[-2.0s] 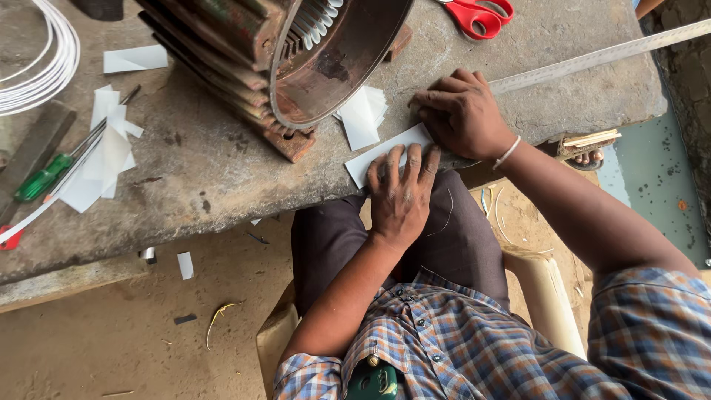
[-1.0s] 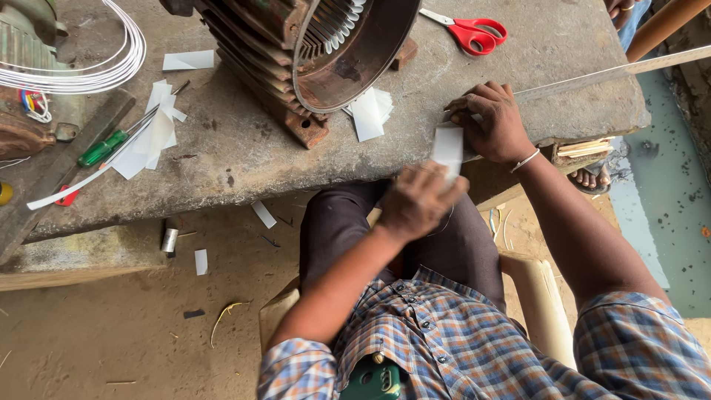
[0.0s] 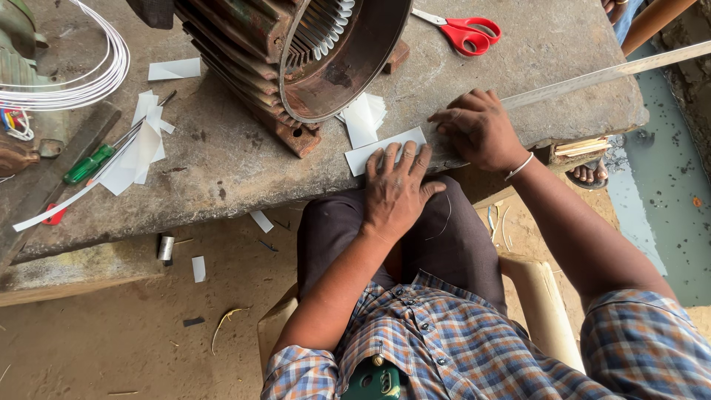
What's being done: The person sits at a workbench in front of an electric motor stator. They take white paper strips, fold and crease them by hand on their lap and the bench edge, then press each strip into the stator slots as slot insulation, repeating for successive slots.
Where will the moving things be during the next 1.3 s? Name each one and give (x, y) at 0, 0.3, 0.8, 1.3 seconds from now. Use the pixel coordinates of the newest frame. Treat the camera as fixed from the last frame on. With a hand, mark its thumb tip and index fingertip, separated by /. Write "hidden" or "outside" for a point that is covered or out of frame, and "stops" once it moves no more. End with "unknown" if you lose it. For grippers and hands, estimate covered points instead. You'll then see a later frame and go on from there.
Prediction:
steel ruler: (583, 81) (570, 85) (564, 72) (569, 79)
left hand: (446, 186)/(424, 144) (416, 178)/(427, 148) (417, 177)/(424, 147) (419, 175)/(401, 141)
right hand: (442, 131)/(432, 121) (436, 147)/(425, 132) (425, 132)/(416, 118) (436, 146)/(423, 132)

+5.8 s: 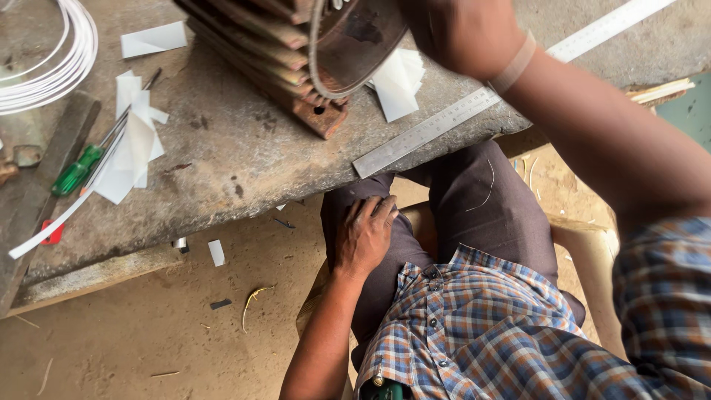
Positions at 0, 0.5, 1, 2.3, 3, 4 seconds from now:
white paper strip: hidden (389, 77) (460, 281) (479, 301) (460, 282) (449, 273)
left hand: (395, 213)/(392, 197) (391, 206)/(392, 188) (461, 260)/(447, 236) (468, 272)/(462, 261) (448, 260)/(448, 251) (449, 258)/(452, 256)

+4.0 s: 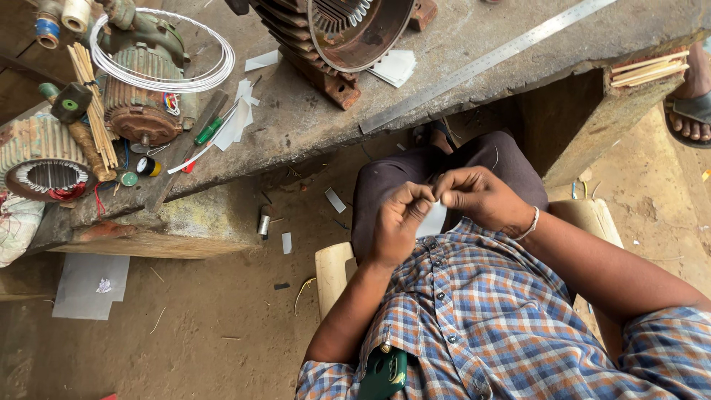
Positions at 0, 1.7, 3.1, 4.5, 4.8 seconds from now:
white paper strip: (431, 219) (505, 202) (448, 236) (467, 199) (475, 200)
right hand: (443, 201)/(439, 202) (463, 175)/(467, 174) (445, 202)/(443, 200) (486, 165)/(486, 171) (495, 176)/(491, 178)

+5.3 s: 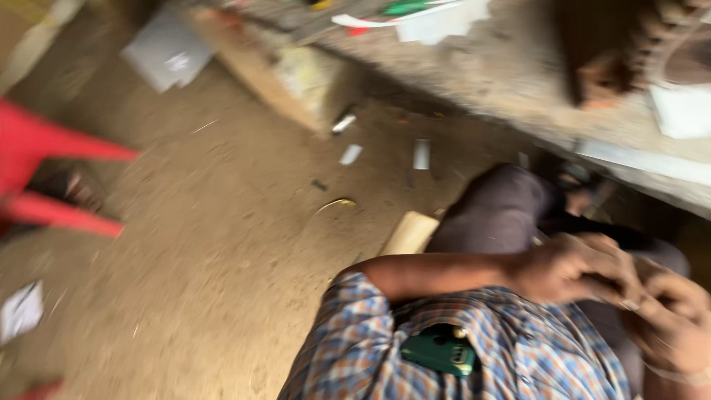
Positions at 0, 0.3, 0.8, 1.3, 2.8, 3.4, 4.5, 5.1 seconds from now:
steel ruler: (655, 163) (655, 163) outside outside outside outside outside outside
white paper strip: (586, 247) (573, 211) (513, 139) (546, 144) (555, 144) (548, 154) (548, 143) (551, 142)
left hand: (618, 298)/(628, 293) (561, 205)/(563, 204) (552, 167)/(564, 153) (560, 184)/(597, 164) (569, 185)/(580, 167) (513, 146)/(521, 142) (567, 192)/(598, 165) (552, 179)/(598, 166)
right hand: (633, 299)/(635, 306) (588, 248)/(610, 211) (608, 213)/(628, 179) (610, 169)/(607, 145) (627, 186)/(625, 166) (660, 169)/(664, 152) (609, 170)/(606, 145) (619, 148)/(622, 130)

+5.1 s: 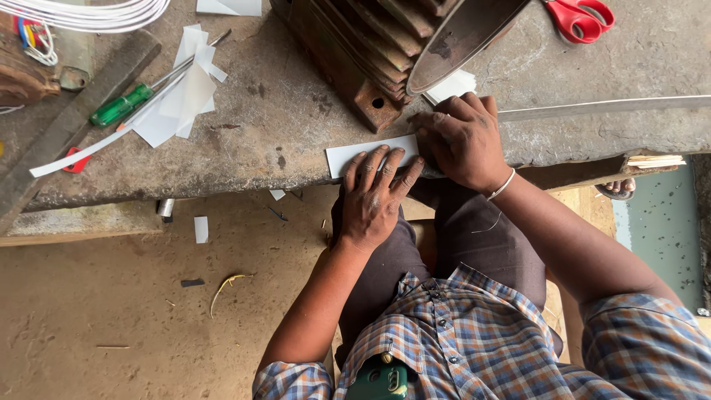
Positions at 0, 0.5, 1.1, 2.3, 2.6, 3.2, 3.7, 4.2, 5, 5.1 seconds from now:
white paper strip: (371, 153) (368, 152) (405, 225) (446, 64) (421, 21) (416, 25) (406, 32) (390, 23) (387, 25) (392, 22)
left hand: (393, 183)/(419, 157) (399, 178)/(397, 150) (401, 218)/(399, 215) (393, 198)/(386, 174) (404, 197)/(410, 180) (400, 200)/(404, 185) (388, 192)/(391, 177) (378, 195)/(377, 184) (374, 208)/(367, 208) (373, 207)/(367, 204)
right hand: (423, 134)/(416, 120) (430, 165)/(417, 148) (420, 218)/(415, 210) (429, 78)/(449, 56) (409, 15)/(419, 14) (405, 38)/(418, 12) (406, 58)/(423, 62) (389, 47)/(401, 46) (390, 40)/outside (395, 38)/outside

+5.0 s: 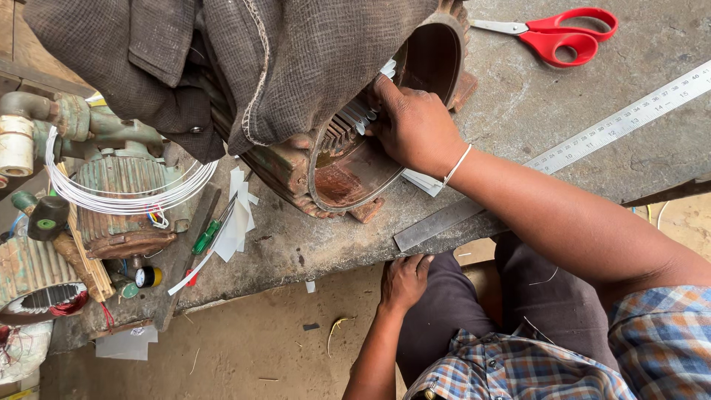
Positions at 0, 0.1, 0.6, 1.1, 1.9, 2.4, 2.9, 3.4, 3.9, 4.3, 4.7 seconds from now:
white paper strip: hidden hidden (433, 158) (438, 153) (504, 283) (488, 305) (468, 332) (458, 322) (449, 304) (450, 302) (455, 305)
left hand: (431, 257)/(426, 256) (430, 256)/(425, 251) (444, 255)/(445, 238) (461, 253)/(472, 240) (502, 228)/(481, 211) (482, 218)/(475, 208) (449, 302)/(447, 293) (445, 291)/(440, 281) (441, 282)/(444, 276) (450, 280)/(453, 279) (451, 294)/(451, 296)
right hand: (370, 130)/(374, 90) (371, 131)/(374, 96) (439, 182)/(434, 146) (458, 158)/(452, 147) (461, 248)/(458, 246) (450, 249)/(448, 246) (480, 288)/(477, 284) (457, 286)/(458, 282) (460, 283)/(457, 282) (466, 281)/(463, 279) (471, 294)/(470, 290)

